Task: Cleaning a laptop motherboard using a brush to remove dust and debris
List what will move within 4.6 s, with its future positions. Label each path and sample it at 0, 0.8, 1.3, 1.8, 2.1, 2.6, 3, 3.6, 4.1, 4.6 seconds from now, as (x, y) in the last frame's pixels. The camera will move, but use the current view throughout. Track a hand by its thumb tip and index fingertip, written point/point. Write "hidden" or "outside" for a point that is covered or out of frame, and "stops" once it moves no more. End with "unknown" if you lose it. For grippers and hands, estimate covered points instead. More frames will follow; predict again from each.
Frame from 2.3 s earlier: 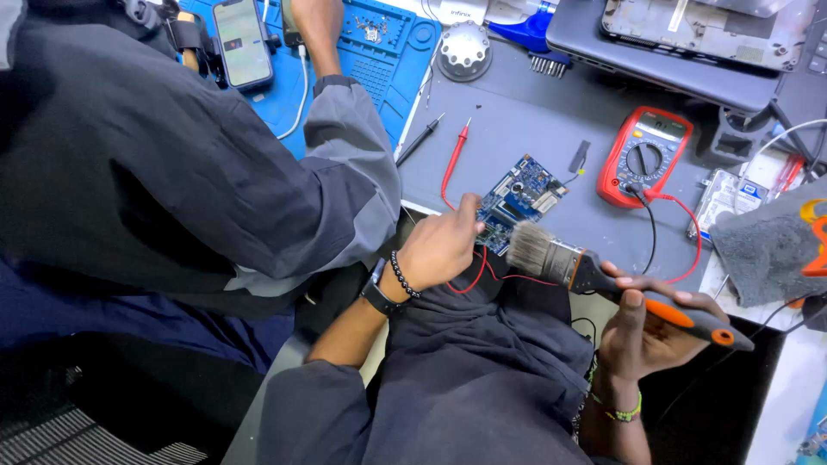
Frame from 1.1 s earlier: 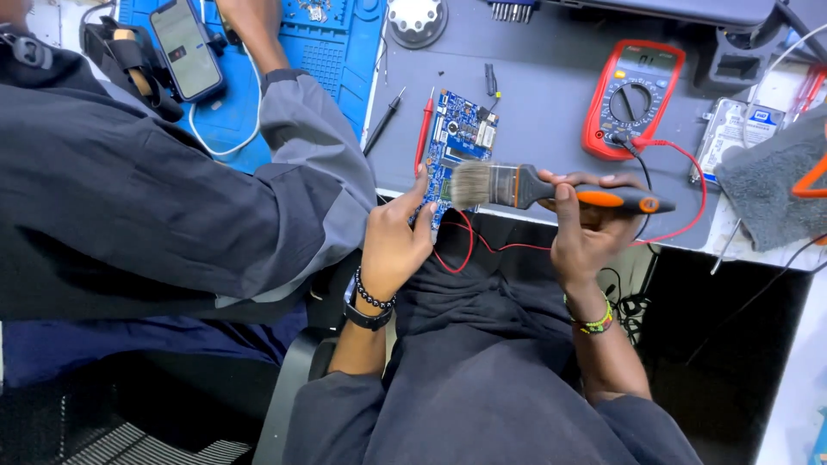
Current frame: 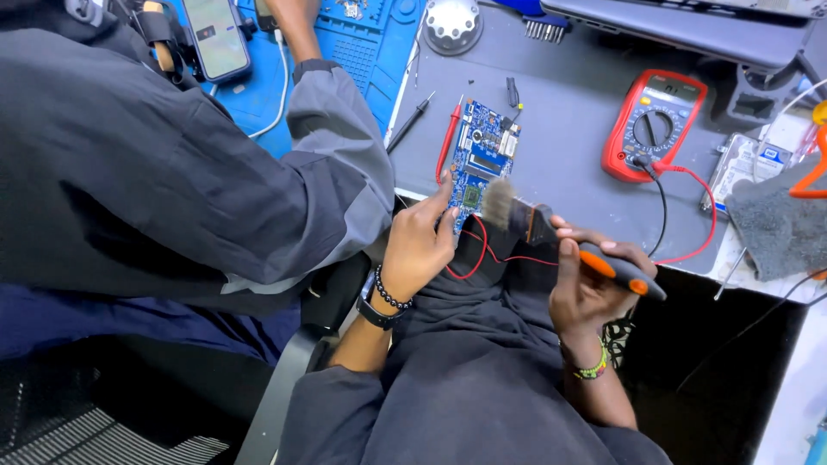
blue laptop motherboard: (481, 163) (481, 164) (481, 166) (481, 167) (481, 165) (480, 167) (482, 165) (496, 170) (501, 161) (499, 157)
paintbrush with gray and orange handle: (563, 240) (565, 237) (569, 246) (565, 245) (560, 245) (565, 243) (557, 245) (565, 84) outside outside
left hand: (453, 209)/(451, 171) (453, 212)/(451, 174) (453, 213)/(451, 175) (452, 213)/(450, 176) (451, 213)/(448, 175) (451, 212)/(447, 173) (451, 212)/(447, 174) (461, 213)/(464, 169) (467, 194)/(475, 168) (464, 190)/(476, 163)
right hand: (566, 233)/(603, 250) (569, 230)/(605, 244) (578, 246)/(618, 262) (569, 246)/(607, 261) (563, 244)/(598, 259) (567, 246)/(604, 262) (559, 245)/(590, 260) (525, 194)/(551, 161) outside outside

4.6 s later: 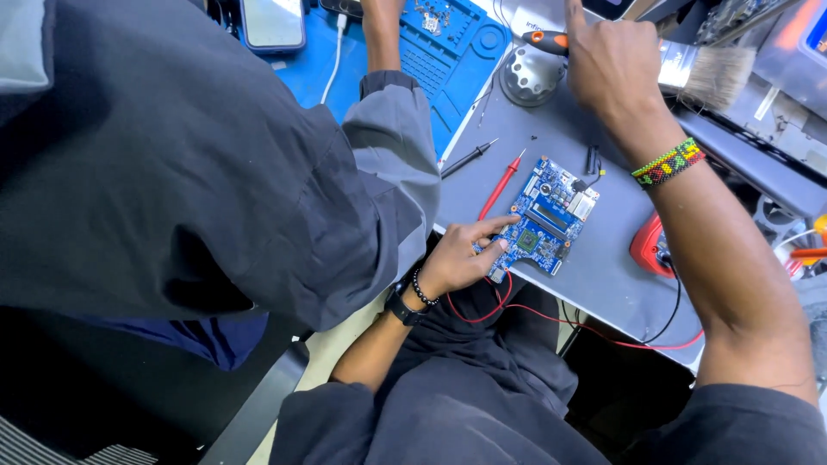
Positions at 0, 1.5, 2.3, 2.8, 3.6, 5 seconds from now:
blue laptop motherboard: (545, 220) (549, 222) (554, 230) (550, 220) (550, 204) (539, 193)
paintbrush with gray and orange handle: (642, 61) (703, 339) (695, 305) (659, 290) (632, 287) (638, 305)
left hand: (502, 243)/(519, 218) (515, 264)/(515, 208) (523, 277)/(512, 226) (509, 260)/(501, 213) (502, 247)/(505, 218) (496, 225)/(481, 198)
right hand: (600, 53)/outside (669, 327)/(681, 311) (730, 319)/(749, 308) (665, 286)/(699, 301) (639, 275)/(646, 297) (647, 316)/(660, 333)

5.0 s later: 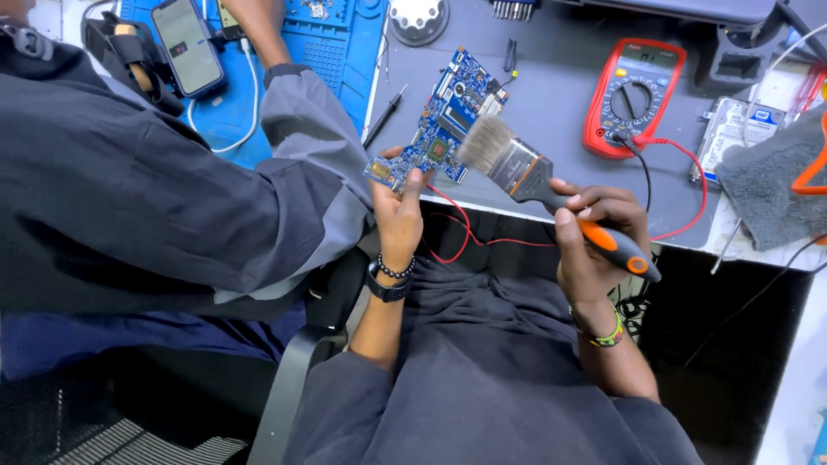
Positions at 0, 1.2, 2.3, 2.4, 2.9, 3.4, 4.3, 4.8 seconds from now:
blue laptop motherboard: (451, 123) (458, 124) (477, 126) (476, 124) (476, 129) (481, 128) (470, 125) (449, 139)
paintbrush with gray and orange handle: (553, 196) (557, 181) (603, 128) (592, 135) (615, 166) (627, 152) (574, 171) (563, 168)
left hand: (418, 168)/(400, 148) (405, 170)/(403, 156) (419, 165)/(423, 156) (418, 164)/(418, 150) (412, 159)/(408, 145) (415, 157)/(411, 142) (420, 164)/(413, 149) (431, 201)/(398, 155)
right hand: (561, 204)/(587, 218) (561, 170)/(579, 192) (628, 132)/(646, 146) (607, 134)/(617, 143) (610, 154)/(627, 175) (636, 144)/(650, 163) (578, 164)/(596, 179) (566, 172)/(569, 190)

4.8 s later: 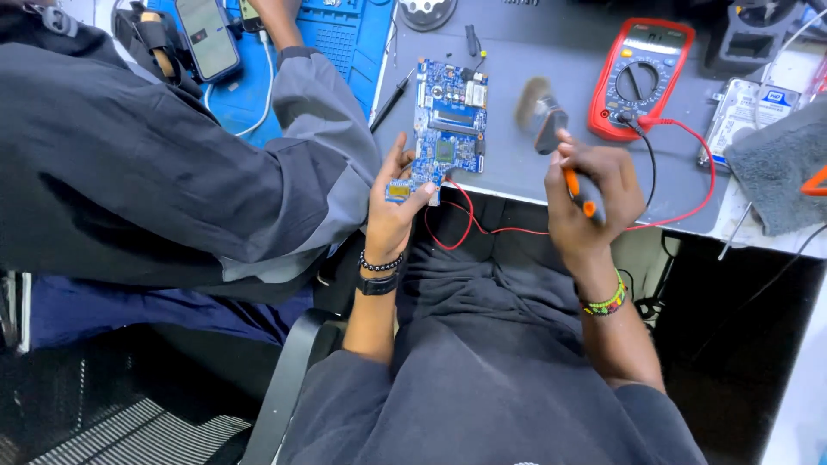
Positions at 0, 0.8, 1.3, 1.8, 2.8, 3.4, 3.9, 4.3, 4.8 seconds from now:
blue laptop motherboard: (451, 124) (482, 125) (478, 95) (478, 95) (475, 100) (470, 97) (469, 99) (468, 99) (462, 92)
paintbrush with gray and orange handle: (558, 146) (606, 242) (571, 183) (576, 182) (596, 215) (578, 218) (568, 197) (574, 128) (599, 124)
left hand: (432, 185)/(402, 140) (452, 132)/(451, 132) (467, 123)/(465, 119) (465, 122)/(464, 111) (460, 129)/(448, 103) (454, 121)/(448, 122) (456, 128)/(453, 115) (457, 127)/(456, 119) (450, 123)/(440, 145)
right hand: (561, 150)/(564, 168) (617, 246)/(638, 266) (592, 191)/(616, 198) (594, 178)/(604, 193) (606, 226)/(618, 247) (578, 218)/(592, 247) (569, 209)/(582, 229) (586, 123)/(604, 144) (606, 127)/(620, 153)

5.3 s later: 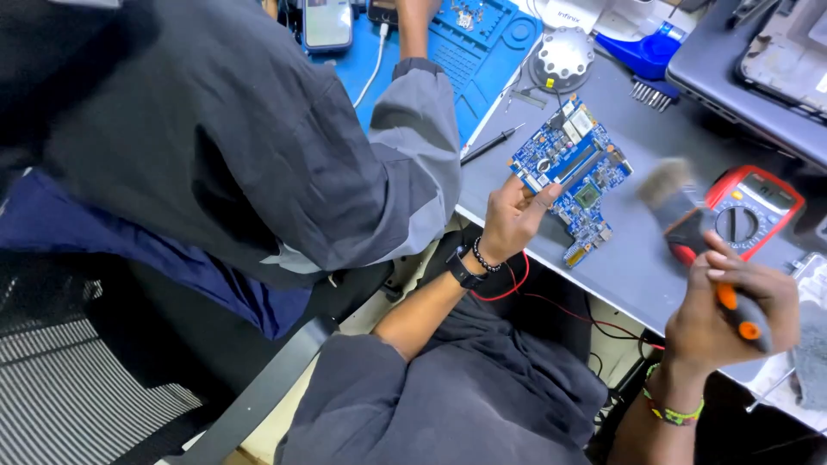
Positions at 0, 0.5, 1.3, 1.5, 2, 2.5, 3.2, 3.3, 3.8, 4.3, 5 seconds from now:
blue laptop motherboard: (572, 168) (571, 169) (573, 171) (571, 170) (571, 168) (574, 169) (583, 170) (588, 176) (572, 240) (591, 197) (615, 197)
paintbrush with gray and orange handle: (704, 252) (702, 266) (738, 223) (708, 220) (712, 239) (709, 265) (739, 372) (740, 383) outside (710, 373) (694, 276)
left hand: (556, 191)/(552, 176) (550, 194)/(547, 177) (551, 193)/(547, 174) (550, 192)/(548, 182) (550, 191)/(551, 177) (552, 191)/(537, 201) (558, 173)/(547, 173) (560, 167)/(550, 161) (529, 226)/(547, 200) (533, 222)/(528, 218) (509, 267)/(584, 166)
right hand: (708, 246)/(714, 275) (712, 271)/(741, 301) (732, 230)/(736, 264) (705, 223)/(713, 256) (716, 238)/(732, 270) (710, 253)/(717, 280) (758, 394)/(776, 421) (759, 405)/(777, 433) outside (751, 401)/(748, 420) (720, 310)/(734, 322)

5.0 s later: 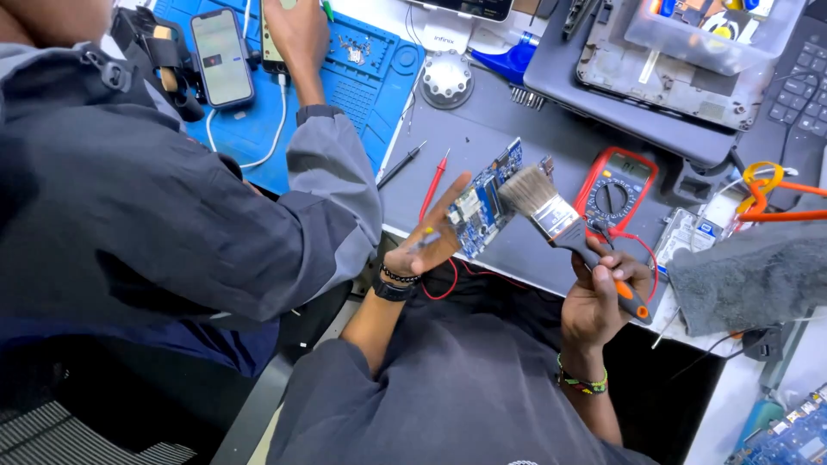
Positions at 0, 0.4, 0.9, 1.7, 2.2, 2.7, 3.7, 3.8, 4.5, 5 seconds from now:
blue laptop motherboard: (491, 198) (480, 198) (475, 188) (478, 171) (489, 172) (496, 167) (488, 175) stops
paintbrush with gray and orange handle: (580, 244) (569, 260) (567, 250) (560, 214) (576, 220) (533, 255) (551, 263) (560, 258) (556, 248) (542, 260)
left hand: (415, 275)/(466, 173) (469, 229)/(478, 175) (454, 201)/(451, 159) (456, 191)/(458, 159) (459, 186)/(465, 155) (464, 186)/(470, 153) (453, 182)/(460, 154) stops
right hand: (603, 270)/(616, 277) (588, 275)/(608, 286) (581, 258)/(584, 254) (569, 220)/(578, 221) (583, 226)/(588, 226) (543, 263)/(550, 262) (555, 268)/(558, 268) (563, 260)/(569, 262) (556, 246)/(563, 250) (543, 267)/(552, 268)

